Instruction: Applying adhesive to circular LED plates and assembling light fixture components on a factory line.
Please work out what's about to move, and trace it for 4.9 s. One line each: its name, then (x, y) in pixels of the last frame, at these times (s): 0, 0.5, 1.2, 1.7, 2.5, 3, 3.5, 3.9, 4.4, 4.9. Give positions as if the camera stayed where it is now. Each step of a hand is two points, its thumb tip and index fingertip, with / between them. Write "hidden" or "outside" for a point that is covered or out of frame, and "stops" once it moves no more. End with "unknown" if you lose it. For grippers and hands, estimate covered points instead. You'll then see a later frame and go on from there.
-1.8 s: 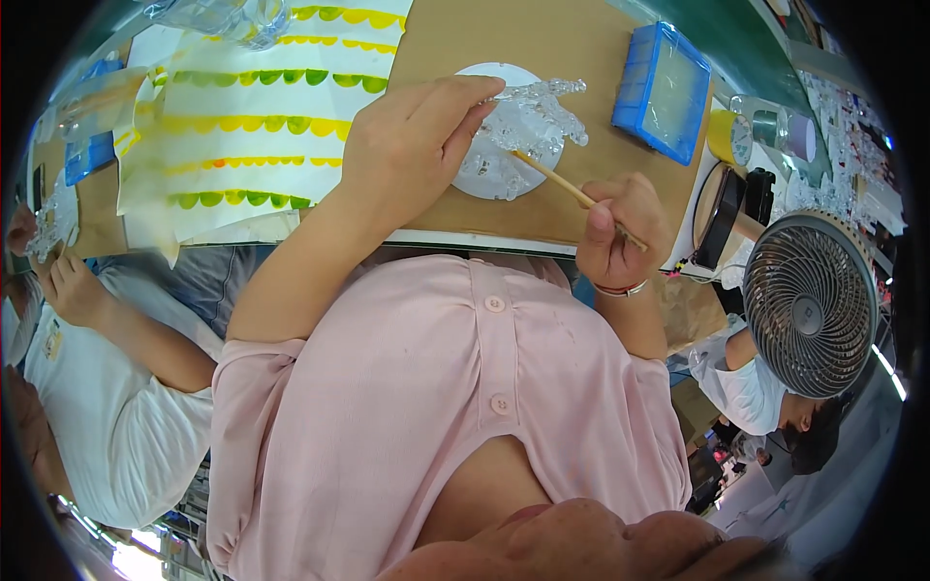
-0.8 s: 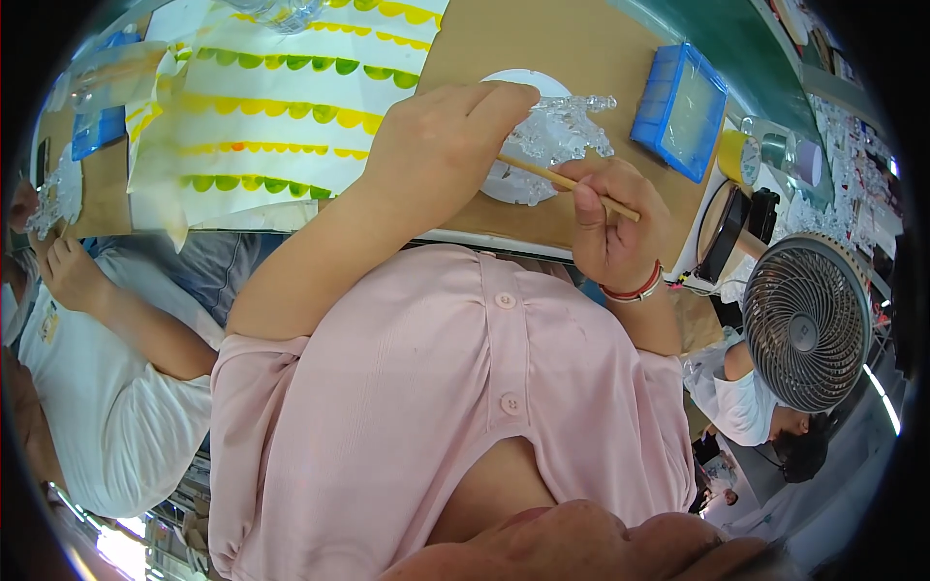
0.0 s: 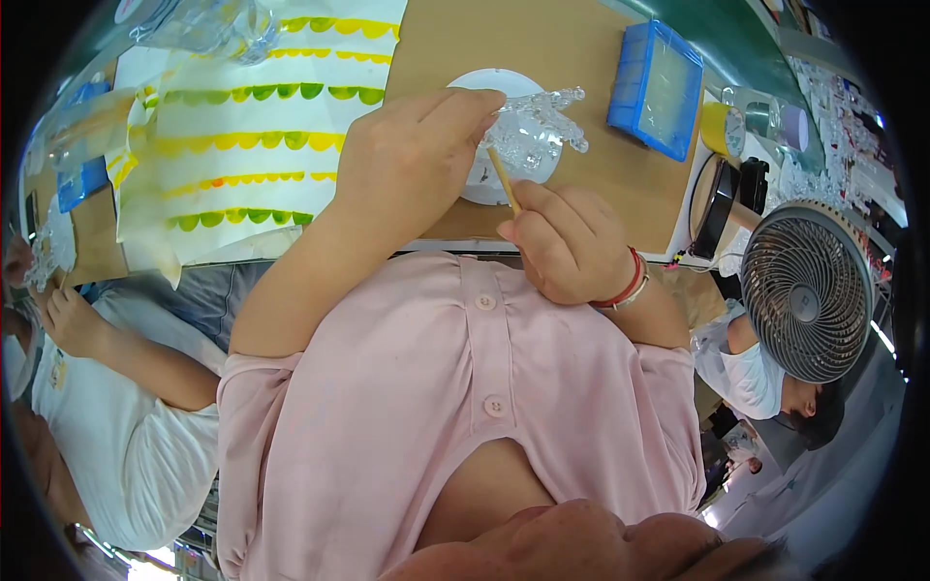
wooden glue brush: (507, 186) (568, 164) (568, 178) (592, 206) (626, 194) (616, 215) (612, 225) (706, 204) (701, 201) (625, 197)
round white LED plate with clear ornament: (501, 137) (501, 138) (511, 143) (505, 150) (513, 153) (516, 153) (517, 150) (516, 139) stops
left hand: (483, 117)/(494, 101) (467, 120)/(488, 104) (459, 133)/(496, 110) (463, 134)/(490, 117) (485, 126)/(490, 110) (473, 120)/(471, 106) (468, 123)/(463, 108) (463, 115)/(456, 100) stops
right hand: (510, 217)/(515, 213) (568, 167)/(580, 161) (573, 200)/(594, 195) (604, 216)/(614, 211) (640, 202)/(651, 191) (631, 223)/(636, 221) (618, 241)/(631, 242) (719, 227)/(724, 225) (717, 220)/(723, 220) (647, 201)/(652, 197)

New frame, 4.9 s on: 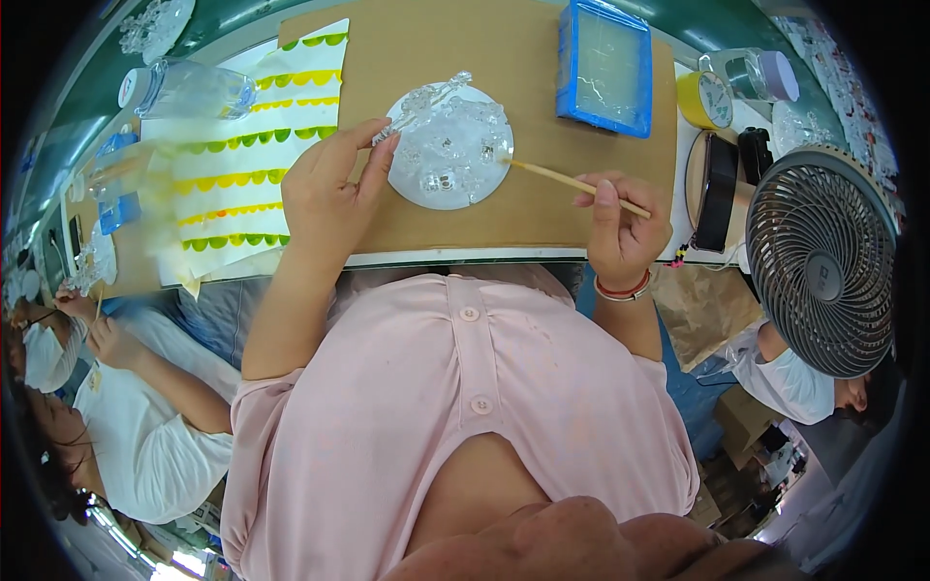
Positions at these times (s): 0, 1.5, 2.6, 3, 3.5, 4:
wooden glue brush: (578, 184) (553, 224) (557, 213) (660, 164) (662, 167) (542, 205)
left hand: (392, 138)/(381, 126) (396, 169)/(436, 90) (435, 202)/(420, 112) (449, 187)/(419, 111) stops
right hand: (603, 184)/(609, 179) (570, 227)/(576, 227) (568, 216)/(578, 218) (687, 183)/(690, 181) (689, 189)/(696, 186) (556, 205)/(566, 205)

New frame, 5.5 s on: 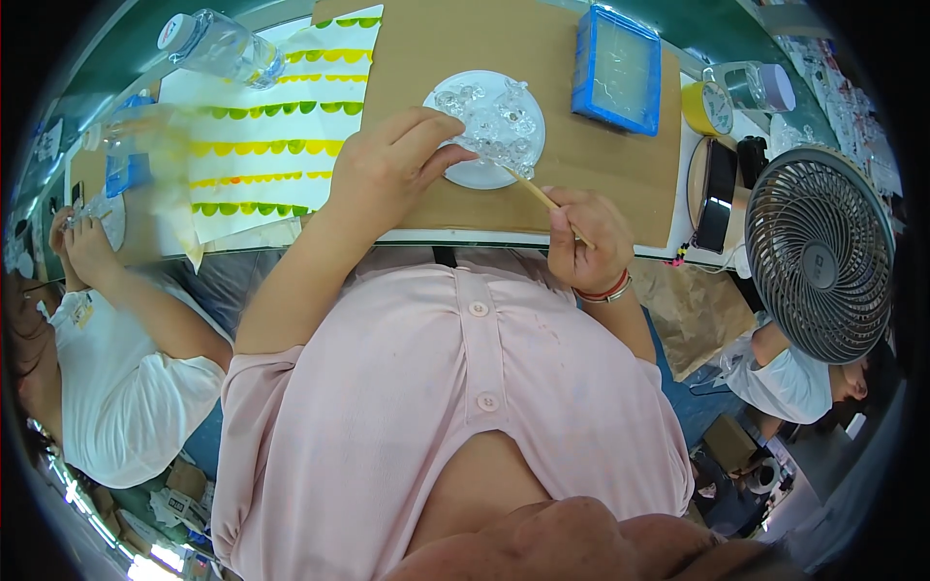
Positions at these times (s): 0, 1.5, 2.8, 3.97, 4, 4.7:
wooden glue brush: (548, 202) (678, 165) (563, 217) (541, 235) (548, 233) (606, 223)
left hand: (466, 150)/(455, 128) (454, 147)/(449, 120) (483, 172)/(477, 154) (503, 183)/(495, 170) (502, 183)/(495, 170) (484, 173)/(488, 159)
right hand: (551, 207)/(561, 208) (708, 182)/(712, 184) (579, 216)/(590, 220) (553, 243)/(560, 250) (562, 240)/(569, 245) (624, 223)/(632, 224)

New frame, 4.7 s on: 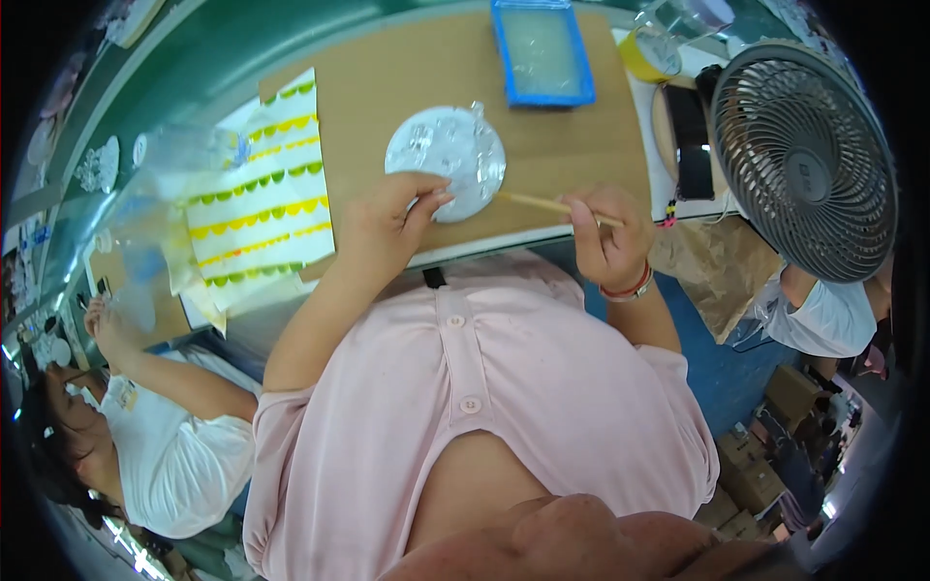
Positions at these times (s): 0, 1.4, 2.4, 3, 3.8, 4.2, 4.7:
wooden glue brush: (559, 208) (531, 135) (636, 156) (545, 220) (578, 89) (569, 92) (560, 164)
round white LED plate with clear ornament: (445, 163) outside stops
round white LED plate with clear ornament: (102, 164) (133, 145) (215, 3) (426, 151) (393, 152) (393, 147) (386, 148)
left hand: (437, 195)/(437, 181) (116, 137)/(114, 142) unknown
right hand: (578, 201)/(585, 200) (551, 207)/(551, 193) (641, 228)/(645, 201) (586, 289)/(577, 265) (596, 81)/(604, 89) (597, 86)/(602, 92) (659, 178)/(637, 172)

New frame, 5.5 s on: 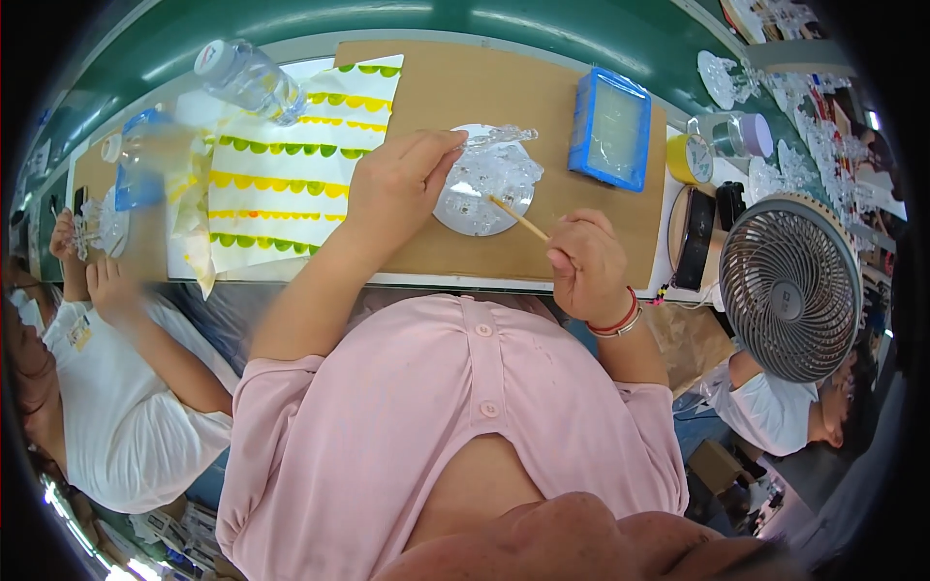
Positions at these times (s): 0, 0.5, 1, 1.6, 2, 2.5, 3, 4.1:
wooden glue brush: (533, 228) (524, 222) (475, 216) (515, 175) (538, 194) (552, 204) (587, 188) (564, 250)
right hand: (536, 250)/(550, 246) (541, 235)/(543, 231) (474, 255)/(485, 254) (529, 176)/(541, 179) (557, 193)/(561, 193) (572, 206)/(576, 208) (605, 186)/(603, 188) (591, 264)/(589, 260)

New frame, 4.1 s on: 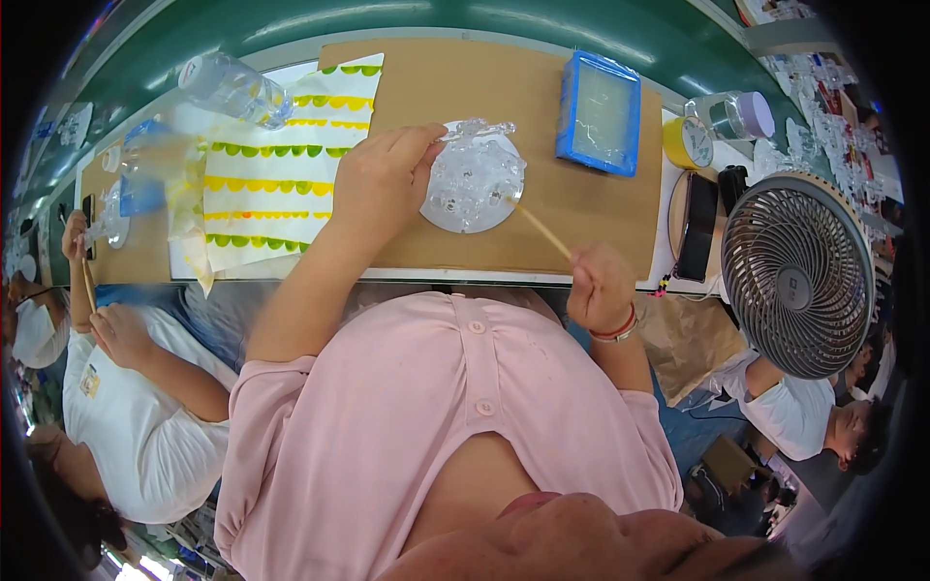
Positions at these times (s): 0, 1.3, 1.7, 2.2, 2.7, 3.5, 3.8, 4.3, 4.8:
wooden glue brush: (552, 240) (533, 263) (554, 232) (546, 240) (646, 187) (567, 193) (564, 183) (562, 204) (561, 214)
round white LED plate with clear ornament: (469, 177) (464, 182) (475, 172) (470, 170) (461, 161) stops
left hand: (438, 146)/(440, 133) (447, 148)/(442, 113) (451, 146)/(449, 110) (435, 197)/(471, 114) (458, 209)/(440, 135) (459, 209)/(446, 130) (463, 206)/(447, 132) (473, 203)/(451, 136) (445, 191)/(443, 123)
right hand: (580, 254)/(579, 249) (558, 274)/(559, 275) (570, 247)/(572, 247) (572, 255)/(571, 256) (684, 201)/(671, 202) (591, 202)/(590, 200) (583, 187)/(585, 191) (577, 211)/(582, 216) (579, 225)/(580, 230)

